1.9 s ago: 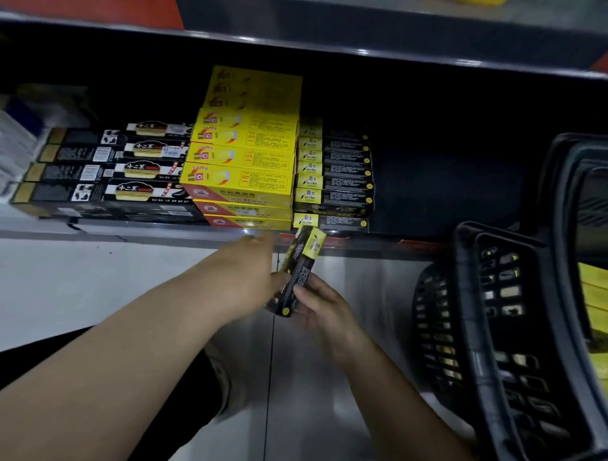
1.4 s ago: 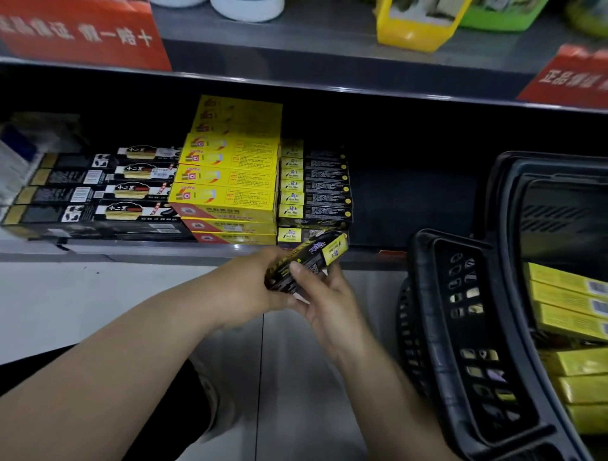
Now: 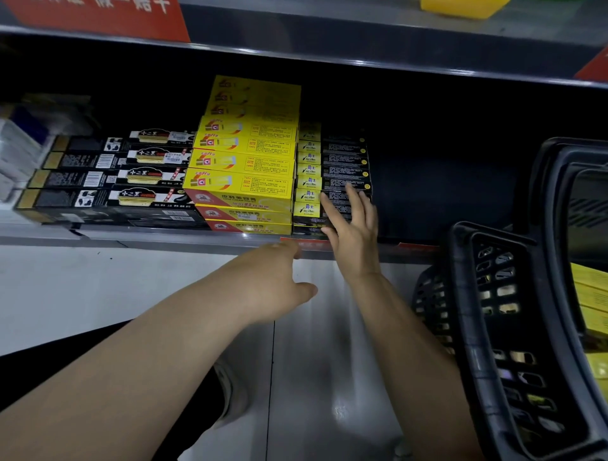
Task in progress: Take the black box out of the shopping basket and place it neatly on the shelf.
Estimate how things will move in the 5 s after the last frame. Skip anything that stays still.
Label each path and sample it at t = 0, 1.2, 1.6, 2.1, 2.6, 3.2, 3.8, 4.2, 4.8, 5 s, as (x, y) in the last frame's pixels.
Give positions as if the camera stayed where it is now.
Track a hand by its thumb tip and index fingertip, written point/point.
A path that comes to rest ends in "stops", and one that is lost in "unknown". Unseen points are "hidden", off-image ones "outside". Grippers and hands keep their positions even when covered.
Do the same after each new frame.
black box with yellow end: hidden hidden hidden (505, 264) outside outside outside outside outside outside
black box with yellow end: hidden hidden hidden hidden hidden (513, 265) (565, 253) outside outside outside
left hand: (320, 280)/(306, 245) (349, 136)/(352, 146) outside outside outside outside outside outside outside outside
right hand: (328, 229)/(326, 197) (371, 119)/(389, 114) outside (507, 301)/(491, 262) outside (503, 274)/(484, 244) (585, 278)/(548, 252) outside (557, 421)/(511, 377) (562, 419)/(517, 378)

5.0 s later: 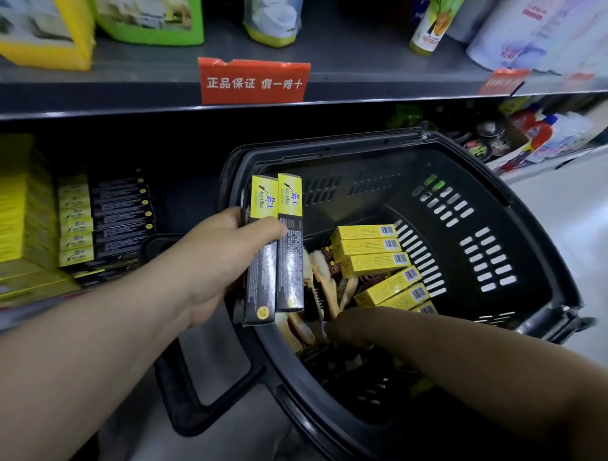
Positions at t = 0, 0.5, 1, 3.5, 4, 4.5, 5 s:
black box with yellow end: (260, 249) (263, 247) (289, 251) (228, 250) (106, 286) outside outside
black box with yellow end: (290, 242) (289, 236) (315, 239) (257, 235) (140, 262) outside outside
black box with yellow end: hidden (336, 232) (360, 245) (282, 220) (167, 238) outside outside
black box with yellow end: hidden hidden hidden hidden (253, 208) (58, 247) (100, 237)
left hand: (295, 227)/(289, 221) (292, 223)/(283, 215) (311, 228)/(306, 215) (280, 234)/(259, 209) (161, 243)/(139, 242) outside outside
right hand: (353, 347)/(328, 330) (342, 244)/(326, 208) (344, 182)/(328, 188) (330, 351)/(316, 323) (250, 163)/(270, 156) (45, 278)/(66, 241) (126, 230)/(105, 224)

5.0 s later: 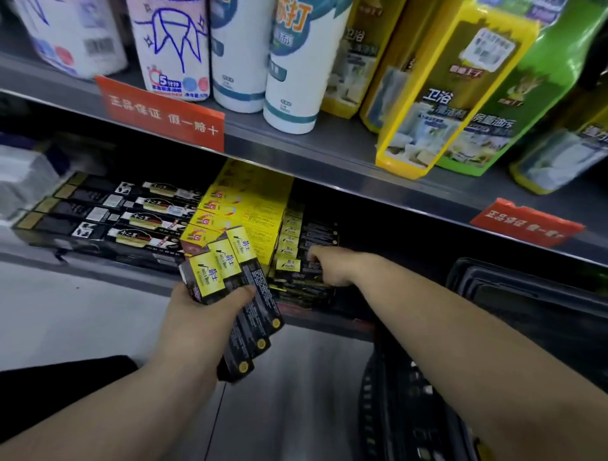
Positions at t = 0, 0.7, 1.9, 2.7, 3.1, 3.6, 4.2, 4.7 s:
black box with yellow end: (219, 317) (235, 311) (249, 303) (256, 299) (263, 288) (264, 289) (283, 274) (322, 223)
black box with yellow end: (241, 297) (256, 295) (266, 286) (272, 284) (280, 271) (312, 238) (309, 245) (309, 245)
black box with yellow end: (257, 280) (270, 277) (307, 255) stops
left hand: (250, 283)/(227, 273) (266, 279)/(243, 270) (276, 271)/(252, 263) (282, 270)/(258, 264) (280, 251)/(269, 251) (254, 245)/(251, 256) (277, 240)/(273, 255) (295, 270)/(290, 266)
right hand: (327, 273)/(309, 259) (319, 283)/(307, 259) (299, 266)/(303, 243) (323, 288)/(308, 245) (281, 304)/(267, 264) (322, 247)/(318, 235) (284, 296)/(269, 260) (328, 230)/(323, 217)

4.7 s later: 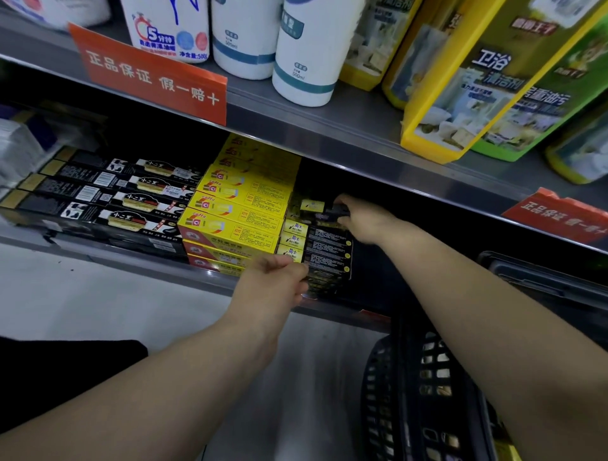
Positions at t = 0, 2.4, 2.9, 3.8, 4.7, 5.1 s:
black box with yellow end: (331, 209) (319, 222) stops
black box with yellow end: hidden outside (571, 393) (361, 214) (320, 210) (325, 213)
left hand: (304, 262)/(298, 257) outside (573, 379)/(545, 336) (341, 285)/(330, 241) (319, 291)/(321, 268) (361, 294)/(365, 270)
right hand: (337, 217)/(332, 202) outside (550, 351)/(537, 330) (380, 221)/(381, 207) (325, 226)/(325, 205) (352, 232)/(350, 215)

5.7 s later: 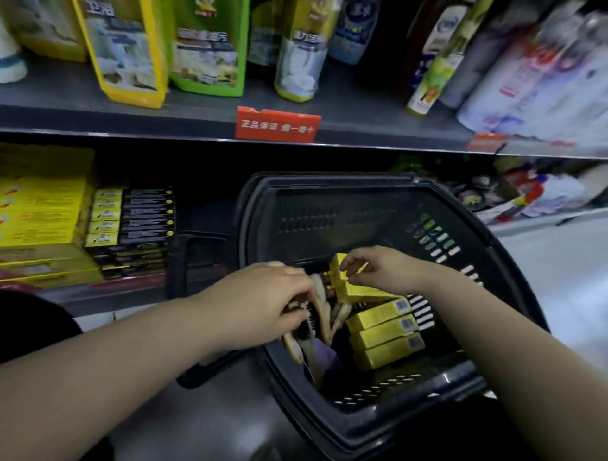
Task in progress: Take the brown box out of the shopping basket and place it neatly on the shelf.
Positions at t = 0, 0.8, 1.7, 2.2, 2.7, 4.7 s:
yellow leather care box: (379, 315) (375, 322) (315, 253) (316, 262) (309, 256) (314, 264)
yellow leather care box: (385, 332) (385, 332) (385, 332) (385, 332) (385, 332) (372, 289)
left hand: (320, 308)/(325, 295) (340, 296)/(344, 295) (322, 260)/(318, 249) (311, 213)/(334, 243) (331, 229)/(337, 246) (331, 243)/(337, 256)
right hand: (347, 279)/(339, 271) (372, 331)/(351, 311) (364, 310)/(349, 276) (338, 246)/(319, 238) (351, 292)/(349, 285) (379, 303)/(378, 277)

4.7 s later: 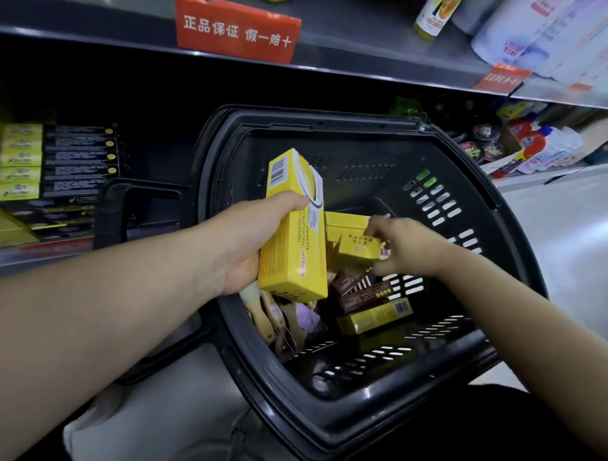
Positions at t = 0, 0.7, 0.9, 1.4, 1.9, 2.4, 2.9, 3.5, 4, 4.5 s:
yellow leather care box: (294, 226) (193, 196) (116, 192) (69, 192) (130, 213) (44, 177) (53, 191) outside (25, 174) (53, 165)
yellow leather care box: (359, 253) (244, 147) (153, 160) (93, 106) (149, 119) (77, 112) (102, 131) (152, 147) (181, 188) (173, 200)
left hand: (313, 201)/(320, 218) (242, 122)/(266, 155) (159, 113)/(196, 149) (57, 153)/(77, 172) (105, 190)/(129, 198) (35, 104)/(73, 150) (92, 165)/(74, 157) (7, 155)/outside (31, 156)/(9, 159) (51, 154)/(30, 144)
right hand: (367, 270)/(367, 240) (294, 192)/(309, 147) (138, 215)/(188, 129) (101, 83)/(104, 118) (165, 108)/(158, 124) (120, 135)/(101, 130) (78, 99)/(113, 109) (174, 149)/(186, 126) (219, 196)/(213, 183) (214, 205)/(196, 187)

